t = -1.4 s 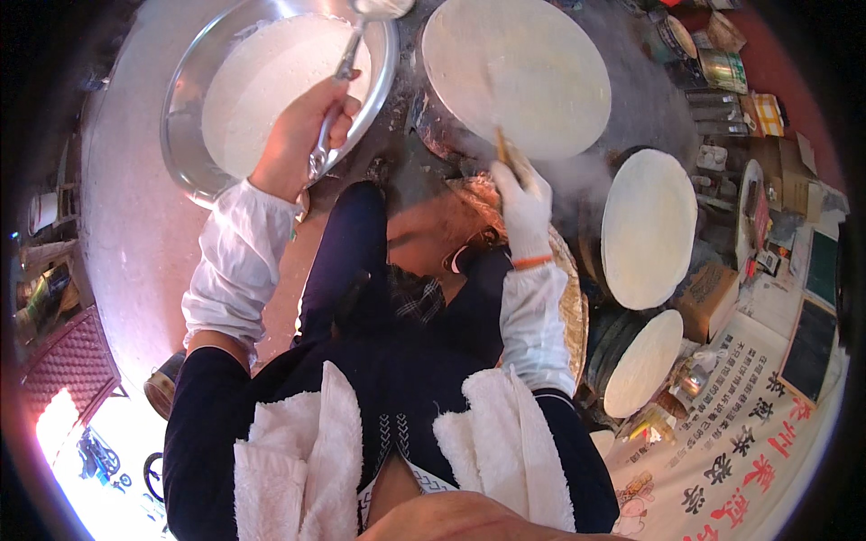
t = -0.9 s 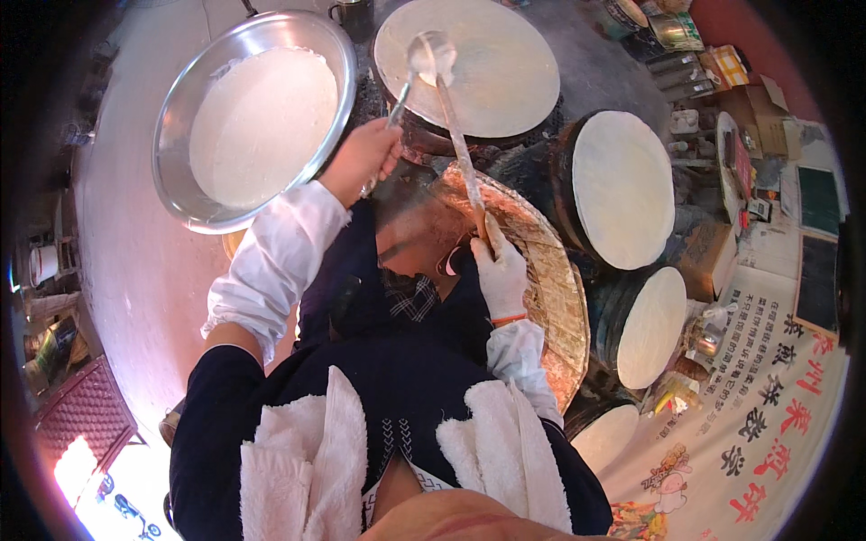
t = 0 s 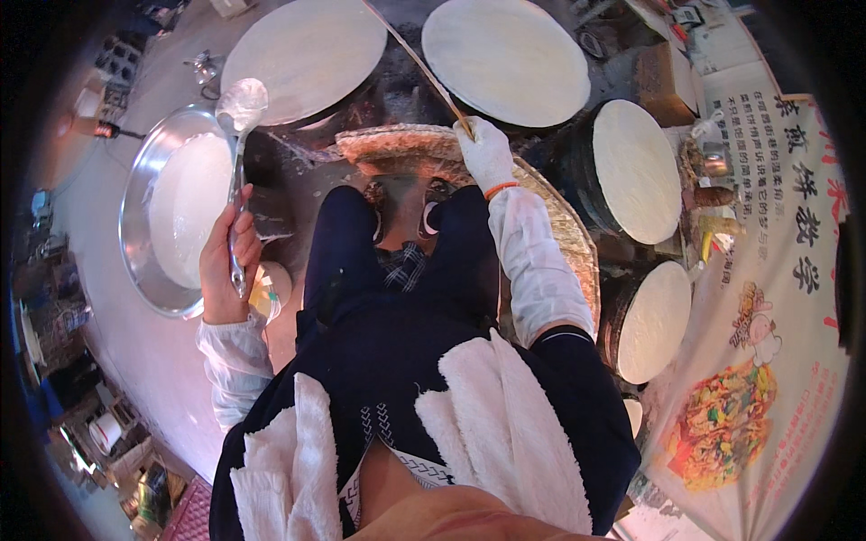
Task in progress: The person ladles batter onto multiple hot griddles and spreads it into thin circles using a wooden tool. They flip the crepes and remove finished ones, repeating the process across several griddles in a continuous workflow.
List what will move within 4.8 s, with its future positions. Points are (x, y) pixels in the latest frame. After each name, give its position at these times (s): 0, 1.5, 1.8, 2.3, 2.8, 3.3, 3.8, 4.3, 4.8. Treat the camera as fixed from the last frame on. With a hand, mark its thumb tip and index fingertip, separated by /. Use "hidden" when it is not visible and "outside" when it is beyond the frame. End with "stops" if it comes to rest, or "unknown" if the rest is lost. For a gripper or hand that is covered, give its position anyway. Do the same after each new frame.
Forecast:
metal ladle: (238, 162) (316, 116) (315, 118) (308, 109) (320, 110) (390, 104) (445, 133) (437, 118) (442, 136)
long flat wooden spreader: (422, 68) (621, 153) (586, 110) (696, 246) (618, 220) (578, 137) (635, 253) (643, 237) (643, 239)
left hand: (232, 204)/(250, 185) (289, 164)/(313, 152) (290, 164)/(313, 151) (280, 158)/(305, 143) (285, 157)/(310, 144) (353, 145)/(379, 137) (412, 153)/(438, 156) (398, 149)/(421, 149) (405, 158)/(432, 157)
right hand: (461, 129)/(465, 125) (576, 189)/(574, 191) (559, 137)/(560, 141) (647, 233)/(641, 233) (600, 197)/(588, 199) (545, 174)/(544, 176) (587, 253)/(583, 250) (617, 218)/(622, 218) (703, 196)/(697, 192)

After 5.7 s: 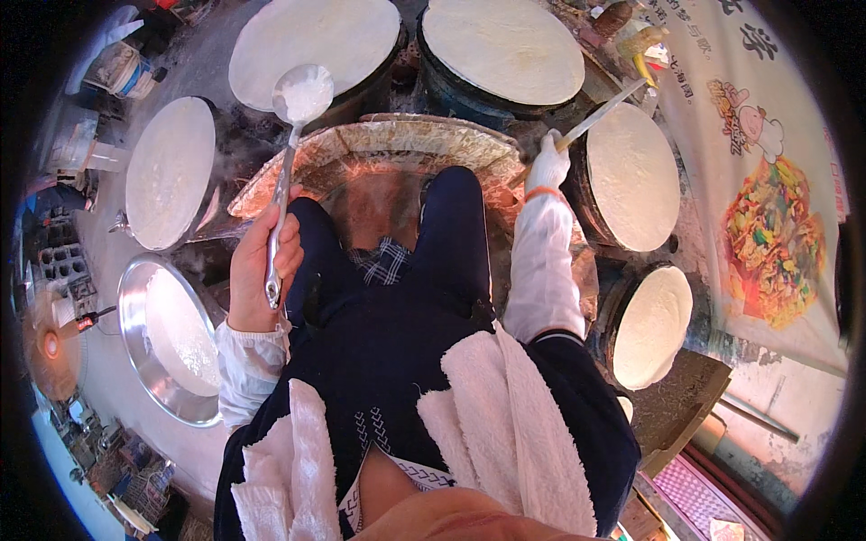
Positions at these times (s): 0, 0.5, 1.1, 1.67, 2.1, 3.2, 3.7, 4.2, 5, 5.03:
metal ladle: (290, 156) (211, 210) (188, 365) (215, 329) (203, 345) (207, 359) (211, 367) (207, 367) (211, 341) (211, 341)
long flat wooden spreader: (585, 126) (492, 126) (446, 182) (466, 148) (450, 147) (538, 84) (519, 73) (503, 126) (589, 269) (615, 285)
left hand: (267, 209)/(293, 195) (204, 257)/(221, 236) (208, 382)/(209, 385) (227, 337)/(229, 342) (216, 352)/(222, 360) (224, 361)/(235, 364) (235, 367)/(236, 371) (227, 368)/(229, 367) (182, 288)/(182, 289) (181, 272)/(181, 269)
right hand: (540, 133)/(541, 127) (465, 171)/(453, 172) (428, 219)/(415, 217) (445, 198)/(435, 198) (433, 196)/(425, 196) (536, 129)/(550, 112) (523, 134)/(531, 102) (487, 176)/(502, 143) (566, 296)/(566, 298) (577, 300)/(575, 302)

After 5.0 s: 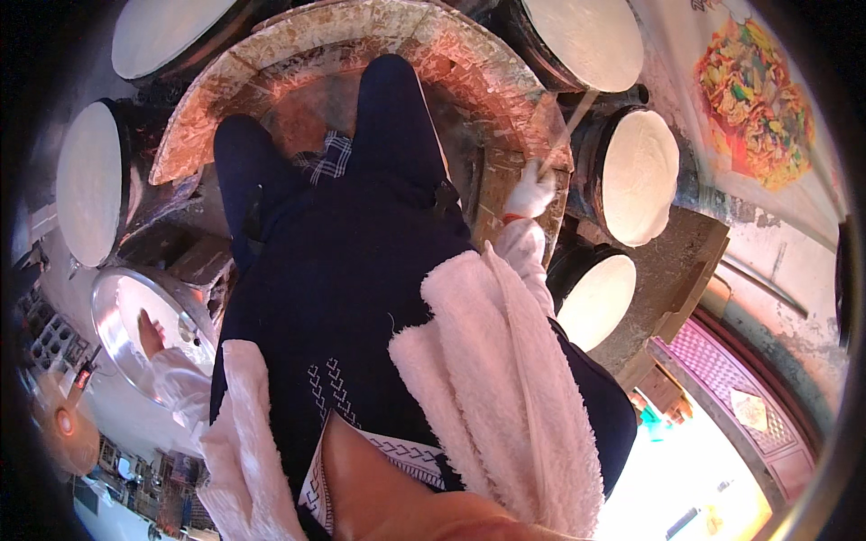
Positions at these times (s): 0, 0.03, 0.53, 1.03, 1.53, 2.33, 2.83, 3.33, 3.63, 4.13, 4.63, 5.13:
long flat wooden spreader: (566, 131) (601, 148) (615, 106) (537, 24) (547, 35) (612, 49) outside outside outside outside outside outside
small brown rag: hidden hidden hidden (360, 62) outside outside hidden hidden hidden hidden hidden hidden
round griddle plate with crepe: (582, 34) (582, 34) (582, 34) (582, 34) (582, 34) outside hidden hidden hidden hidden hidden hidden
left hand: (141, 293)/(143, 293) (133, 278)/(134, 274) (347, 80)/(347, 74) (322, 45)/(333, 34) outside outside unknown
right hand: (544, 165)/(544, 168) (558, 168)/(556, 172) (550, 101)/(545, 104) (463, 69)/(449, 66) (473, 70)/(460, 71) (533, 35)/(525, 36) outside outside outside outside outside outside

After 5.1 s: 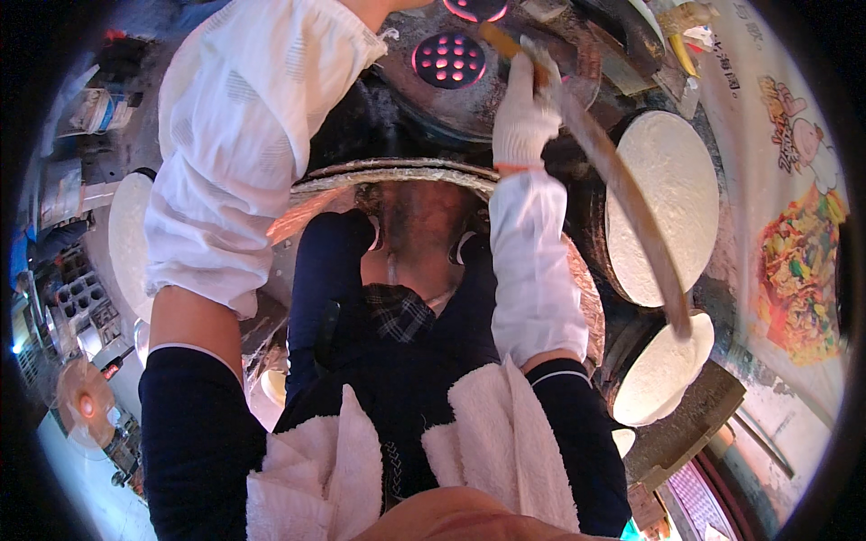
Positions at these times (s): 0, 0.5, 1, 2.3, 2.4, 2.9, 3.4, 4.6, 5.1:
long flat wooden spreader: (602, 156) (655, 187) (649, 141) (660, 177) (656, 175) (640, 268) (613, 335) (601, 355) (635, 386)
small brown rag: hidden hidden hidden hidden hidden (477, 49) (438, 122) (510, 173) (540, 187)
round griddle plate with crepe: hidden hidden hidden hidden hidden (573, 65) (491, 83) stops
left hand: outside outside outside outside outside (435, 33)/(440, 34) (421, 124)/(421, 119) (481, 168)/(488, 166) (476, 204)/(478, 196)
right hand: (522, 60)/(525, 51) (604, 89)/(609, 73) (570, 51)/(580, 52) (611, 86)/(615, 82) (602, 81)/(610, 78) (615, 179)/(619, 163) (595, 282)/(596, 263) (585, 312)/(590, 302) (582, 345)/(577, 334)

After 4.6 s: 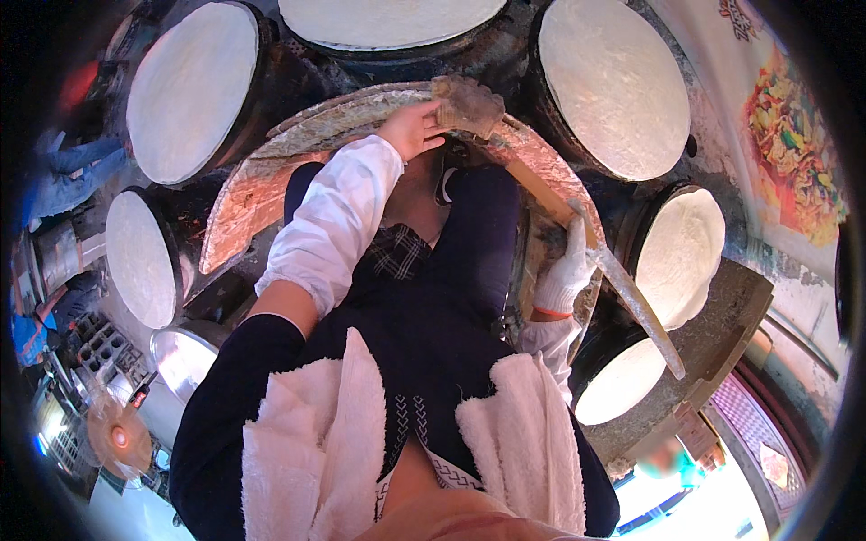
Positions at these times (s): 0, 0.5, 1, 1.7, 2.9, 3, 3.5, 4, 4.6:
metal ladle: hidden (210, 399) hidden hidden hidden hidden hidden hidden (264, 439)
long flat wooden spreader: (606, 264) (650, 286) (585, 215) (691, 167) hidden hidden hidden (425, 161) (234, 352)
small brown rag: (467, 105) (501, 112) (501, 112) (501, 112) hidden hidden hidden hidden hidden
thin round crepe: (679, 260) (679, 260) (679, 260) (685, 259) (540, 422) (543, 422) stops
left hand: (437, 109)/(445, 107) (444, 147)/(445, 139) (376, 214)/(379, 206) (417, 213)/(418, 203) (445, 174)/(447, 168) (435, 172)/(437, 166) (340, 175)/(340, 170) (267, 367)/(248, 376) (291, 412)/(297, 414)
right hand: (578, 221)/(580, 211) (582, 254)/(573, 244) (547, 264)/(541, 263) (659, 189)/(676, 209) (508, 433)/(506, 431) (511, 435)/(509, 433) (564, 425)/(563, 422) (453, 241)/(443, 211) (283, 358)/(283, 354)

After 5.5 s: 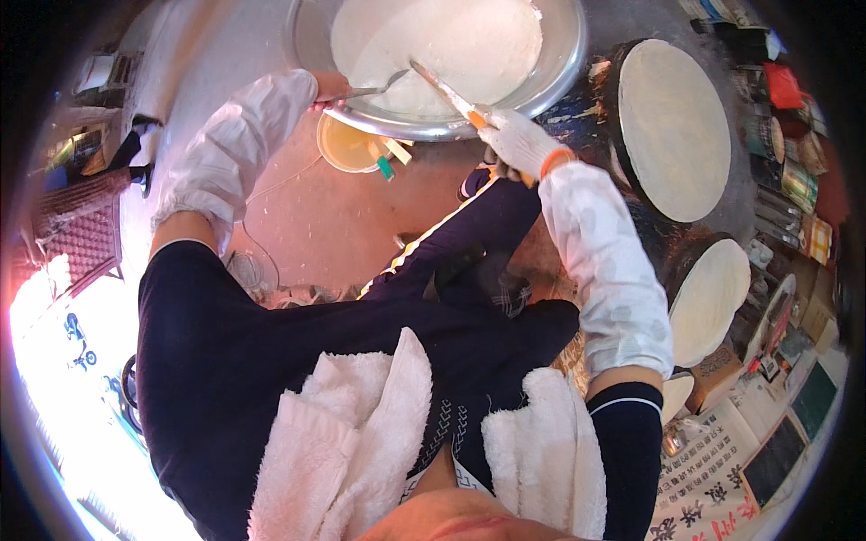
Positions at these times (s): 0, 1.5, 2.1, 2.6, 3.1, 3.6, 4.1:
metal ladle: (372, 91) (461, 50) (605, 168) (717, 399) (696, 387) (732, 367) (609, 267)
long flat wooden spreader: (453, 99) (536, 90) (669, 253) (646, 440) (650, 441) (655, 422) (642, 436)
left hand: (348, 94)/(339, 106) (432, 56)/(459, 69) (546, 173)/(563, 180) (714, 394)/(703, 397) (678, 373)/(693, 371) (724, 377)/(721, 366) (569, 263)/(555, 251)
right hand: (485, 134)/(473, 122) (539, 177)/(552, 141) (628, 293)/(643, 273) (619, 443)/(629, 441) (641, 433)/(643, 434) (648, 410)/(651, 413) (620, 429)/(623, 434)

